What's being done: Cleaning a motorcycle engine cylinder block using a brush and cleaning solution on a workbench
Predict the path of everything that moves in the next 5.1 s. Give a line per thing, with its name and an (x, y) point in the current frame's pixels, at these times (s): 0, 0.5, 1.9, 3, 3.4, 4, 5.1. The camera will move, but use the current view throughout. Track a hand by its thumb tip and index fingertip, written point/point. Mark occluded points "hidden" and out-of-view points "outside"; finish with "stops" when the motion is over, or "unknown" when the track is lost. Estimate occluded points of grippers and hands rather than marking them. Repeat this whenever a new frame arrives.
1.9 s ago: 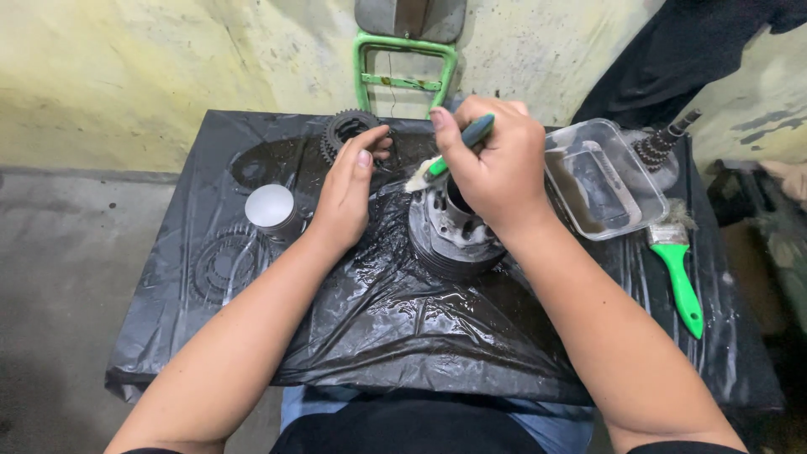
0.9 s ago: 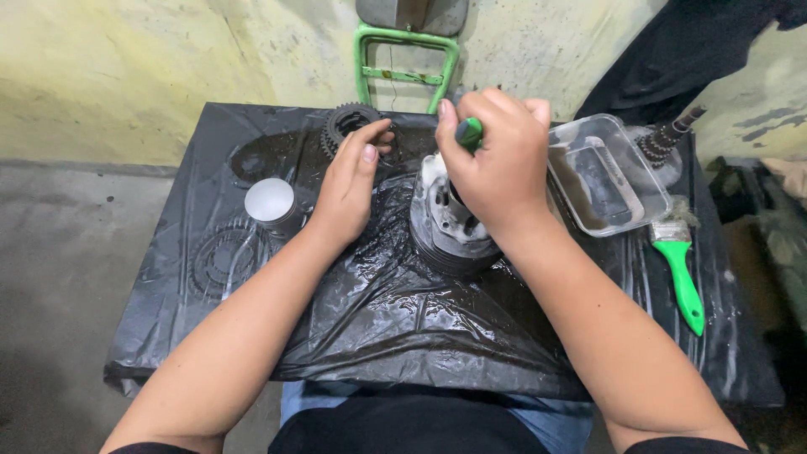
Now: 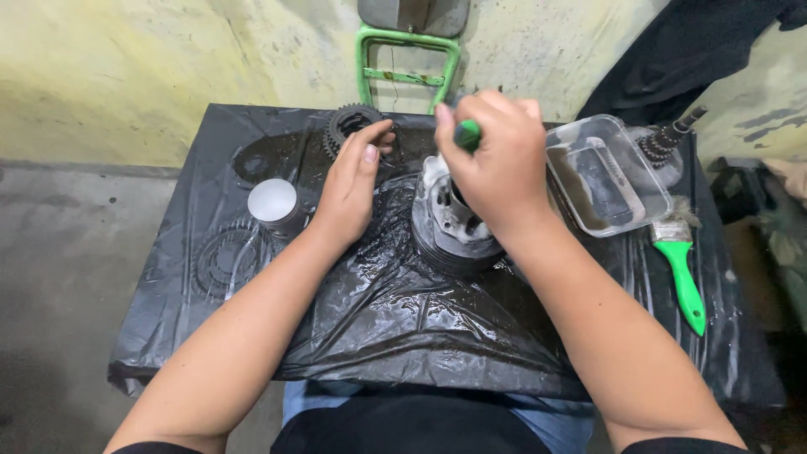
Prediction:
green and grey handled paintbrush: (464, 139) (456, 141) (495, 104) (506, 104) (463, 116) (418, 173) (426, 184)
left hand: (369, 149)/(389, 124) (368, 149)/(390, 124) (374, 151)/(392, 127) (370, 149)/(389, 124) (366, 147)/(385, 122) (346, 142)/(366, 114) (349, 141)/(369, 115)
right hand: (438, 108)/(464, 145) (423, 119)/(452, 143) (474, 61)/(514, 111) (488, 59)/(538, 107) (455, 75)/(477, 101) (395, 156)/(419, 163) (409, 159)/(438, 177)

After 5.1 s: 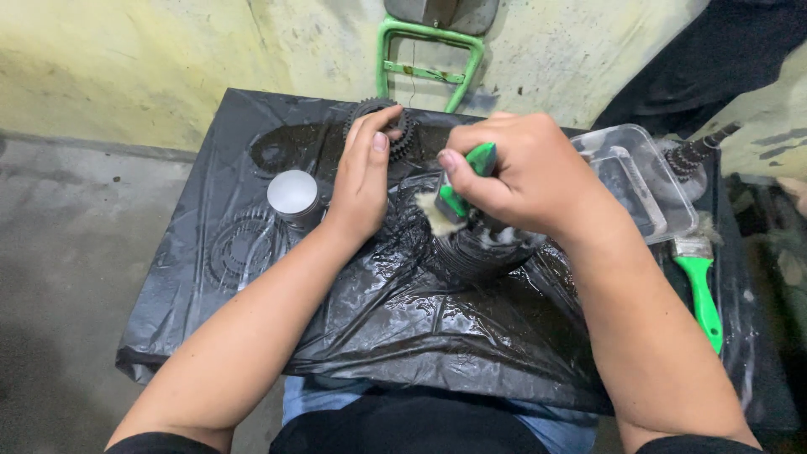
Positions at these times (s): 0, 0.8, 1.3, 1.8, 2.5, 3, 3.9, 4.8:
green and grey handled paintbrush: (460, 187) (557, 142) (570, 137) (581, 137) (605, 135) (628, 214) (629, 206) (634, 207)
left hand: (379, 137)/(398, 111) (381, 138)/(402, 112) (384, 140)/(404, 114) (385, 140)/(405, 115) (384, 139)/(403, 117) (381, 132)/(405, 115) (412, 144)/(429, 146) (422, 170)/(392, 185)
right hand: (446, 160)/(472, 180) (540, 94)/(599, 125) (564, 96)/(574, 139) (574, 97)/(576, 132) (600, 109)/(600, 122) (641, 178)/(620, 202) (653, 179)/(617, 200) (667, 178)/(625, 201)

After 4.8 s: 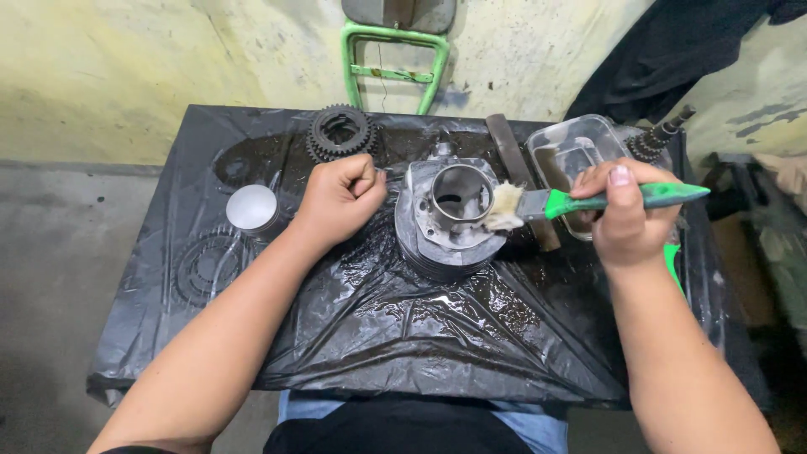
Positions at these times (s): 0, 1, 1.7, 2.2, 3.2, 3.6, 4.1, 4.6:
green and grey handled paintbrush: (589, 201) (590, 222) (590, 224) (589, 223) (578, 217) (586, 194) (545, 176) (587, 224)
left hand: (381, 176)/(350, 194) (382, 167)/(386, 160) (378, 162)/(381, 161) (377, 165)/(382, 165) stops
right hand: (617, 170)/(582, 194) (605, 191)/(585, 221) (609, 193)/(580, 217) (608, 193)/(576, 215) (589, 191)/(573, 224) (611, 165)/(576, 187) (560, 155)/(541, 169) (601, 193)/(577, 219)

